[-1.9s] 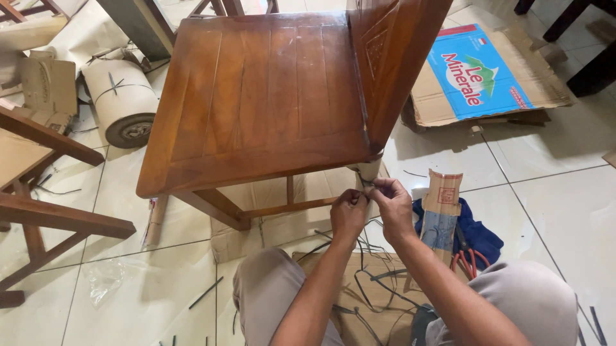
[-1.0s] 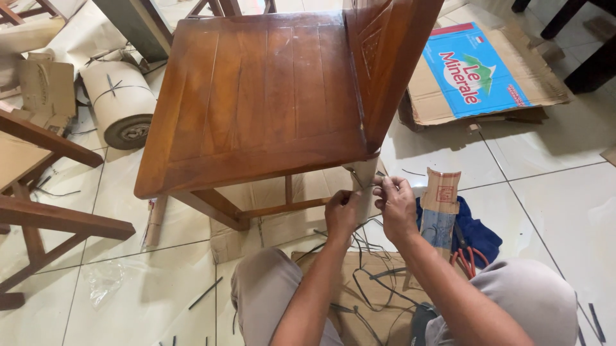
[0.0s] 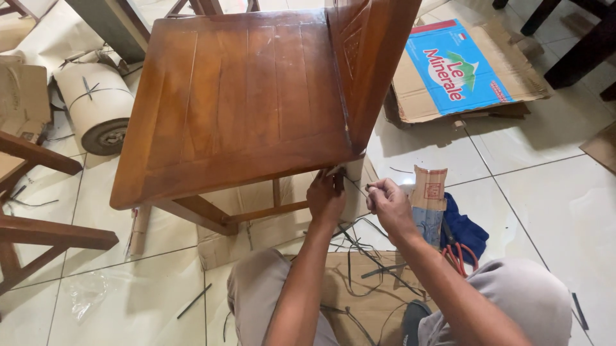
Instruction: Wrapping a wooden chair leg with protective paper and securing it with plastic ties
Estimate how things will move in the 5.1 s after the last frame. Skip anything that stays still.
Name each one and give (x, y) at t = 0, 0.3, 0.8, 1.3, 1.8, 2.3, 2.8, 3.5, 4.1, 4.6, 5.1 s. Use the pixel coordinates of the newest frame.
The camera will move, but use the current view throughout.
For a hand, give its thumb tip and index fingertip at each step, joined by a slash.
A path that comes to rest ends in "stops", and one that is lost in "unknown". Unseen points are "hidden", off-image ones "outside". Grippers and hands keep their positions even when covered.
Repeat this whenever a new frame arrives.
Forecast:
black plastic tie: (354, 185) (350, 183) (350, 185) (347, 184) (355, 198) (352, 194) (352, 195) (346, 190) stops
left hand: (337, 175)/(341, 175) (334, 179)/(333, 183) (341, 186)/(337, 189) (338, 180)/(336, 182) (352, 195)/(353, 198) (351, 203)/(351, 198) (349, 207)/(352, 201) (337, 193)/(339, 184) (346, 184)/(348, 189) stops
right hand: (371, 190)/(366, 189) (364, 194)/(358, 188) (357, 193)/(357, 192) (355, 196)/(354, 195) (351, 206)/(347, 202) (351, 194)/(354, 192) (350, 196)/(353, 197) (353, 194)/(350, 191) (351, 190)/(352, 188) (352, 187)/(353, 184) (352, 193)/(352, 190)

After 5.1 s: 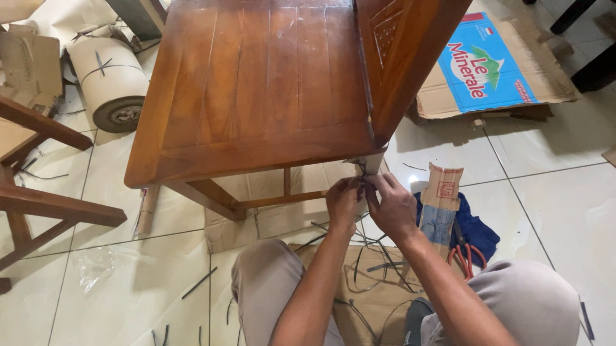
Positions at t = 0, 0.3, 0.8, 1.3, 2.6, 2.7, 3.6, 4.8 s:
red-handled scissors: (463, 249) (463, 249) (463, 249) (463, 249) (463, 249) (463, 249) (463, 249) (481, 246)
black plastic tie: (364, 181) (364, 180) (368, 179) (366, 179) (364, 183) (365, 183) (379, 191) (359, 185)
left hand: (360, 180)/(363, 185) (360, 179)/(361, 179) (364, 183)/(364, 181) (362, 180)/(362, 180) (354, 162)/(358, 165) (355, 162)/(357, 165) (384, 194)/(383, 197) (359, 189)/(357, 190)
right hand: (368, 186)/(367, 183) (368, 183)/(369, 181) (370, 182)/(371, 180) (370, 182)/(371, 181) (375, 200)/(366, 194) (374, 203)/(366, 196) (426, 240)/(427, 233) (472, 258)/(488, 259)

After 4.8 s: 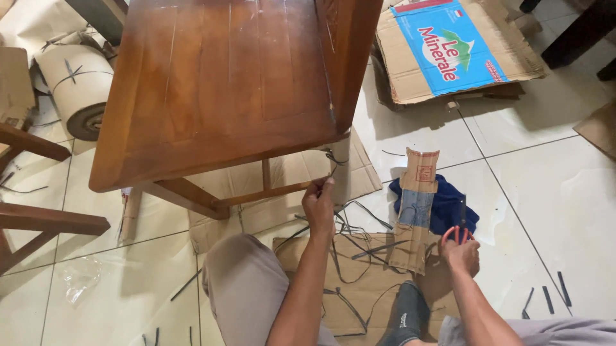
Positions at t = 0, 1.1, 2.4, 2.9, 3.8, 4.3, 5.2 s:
red-handled scissors: (459, 229) (383, 237) (354, 196) (368, 214) (437, 231) (458, 221) (393, 246)
curved cardboard strip with blue tape: (415, 210) (415, 210) (415, 210) (415, 210) (415, 210) (449, 193) (464, 229)
black plastic tie: (331, 176) (333, 176) (329, 176) (326, 190) (340, 211) (343, 215) (329, 213)
left hand: (331, 180)/(330, 180) (329, 182)/(334, 181) (329, 180)/(330, 178) (322, 186)/(324, 183) (335, 198)/(337, 201) (338, 200)/(340, 201) (314, 187)/(315, 183)
right hand: (451, 241)/(468, 241) (380, 243)/(368, 238) (357, 202)/(353, 207) (374, 228)/(372, 228) (428, 241)/(437, 239) (448, 229)/(460, 233) (389, 254)/(398, 243)

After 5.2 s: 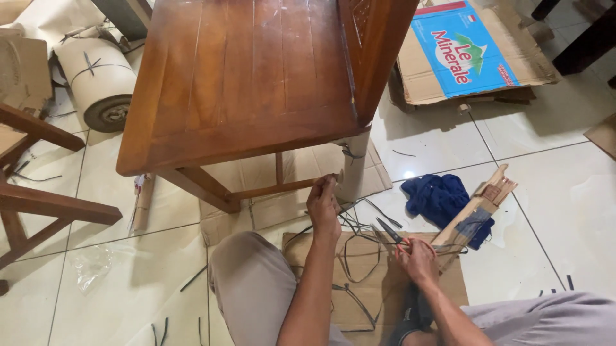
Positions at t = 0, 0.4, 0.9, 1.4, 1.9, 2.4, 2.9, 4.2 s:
black plastic tie: (344, 207) (355, 218) (326, 216) (333, 245) (345, 241) (354, 221) (365, 192) (351, 158)
left hand: (330, 180)/(331, 177) (351, 180)/(351, 180) (264, 176)/(268, 174) (269, 179)/(274, 179) (305, 181)/(306, 175) (312, 178)/(315, 183) (300, 174)/(300, 176) (335, 165)/(335, 170)
right hand: (399, 251)/(408, 241) (379, 231)/(378, 208) (376, 238)/(373, 248) (359, 278)/(369, 290) (377, 268)/(361, 256) (372, 228)/(365, 232) (420, 211)/(416, 212) (372, 159)/(370, 159)

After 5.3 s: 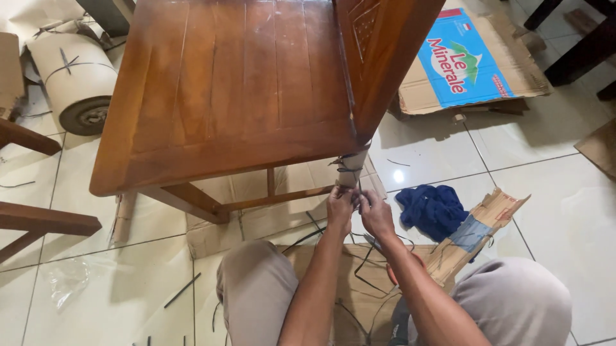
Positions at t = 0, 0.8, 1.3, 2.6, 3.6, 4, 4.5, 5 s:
black plastic tie: (355, 193) (352, 192) (353, 195) (349, 202) (353, 214) (354, 224) (353, 224) (353, 218)
left hand: (351, 189)/(351, 185) (355, 190)/(351, 188) (356, 190)/(352, 188) (351, 211)/(351, 207) (351, 207)/(353, 205) stops
right hand: (362, 197)/(357, 197) (356, 208)/(353, 208) (359, 211)/(354, 214) (347, 199)/(349, 198) (364, 230)/(361, 230) (365, 240)/(364, 242) (365, 241)/(362, 240) (356, 221)/(353, 218)

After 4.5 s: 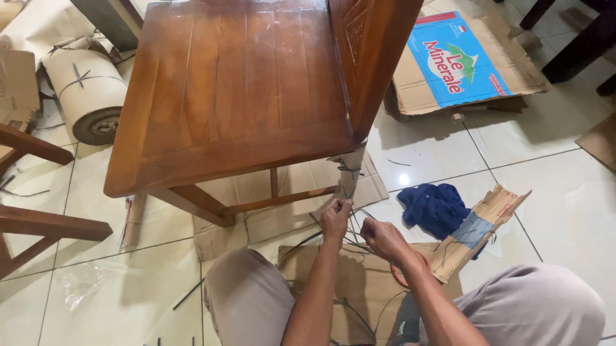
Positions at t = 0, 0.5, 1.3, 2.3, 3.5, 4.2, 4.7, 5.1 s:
black plastic tie: (353, 221) (353, 215) (333, 238) hidden hidden hidden hidden hidden
black plastic tie: hidden hidden hidden (312, 289) (367, 226) (357, 209) (372, 198) (352, 174)
left hand: (352, 203)/(352, 208) (353, 204)/(354, 206) (322, 240)/(321, 237) (303, 248)/(291, 230) (280, 217)/(286, 216) (360, 210)/(364, 215) (344, 188)/(332, 170) (347, 188)/(340, 166)
right hand: (365, 236)/(362, 236) (356, 218)/(352, 215) (357, 258)/(356, 266) (394, 202)/(385, 184) (444, 221)/(450, 235) (360, 212)/(354, 203) (406, 185)/(406, 188) (361, 174)/(353, 169)

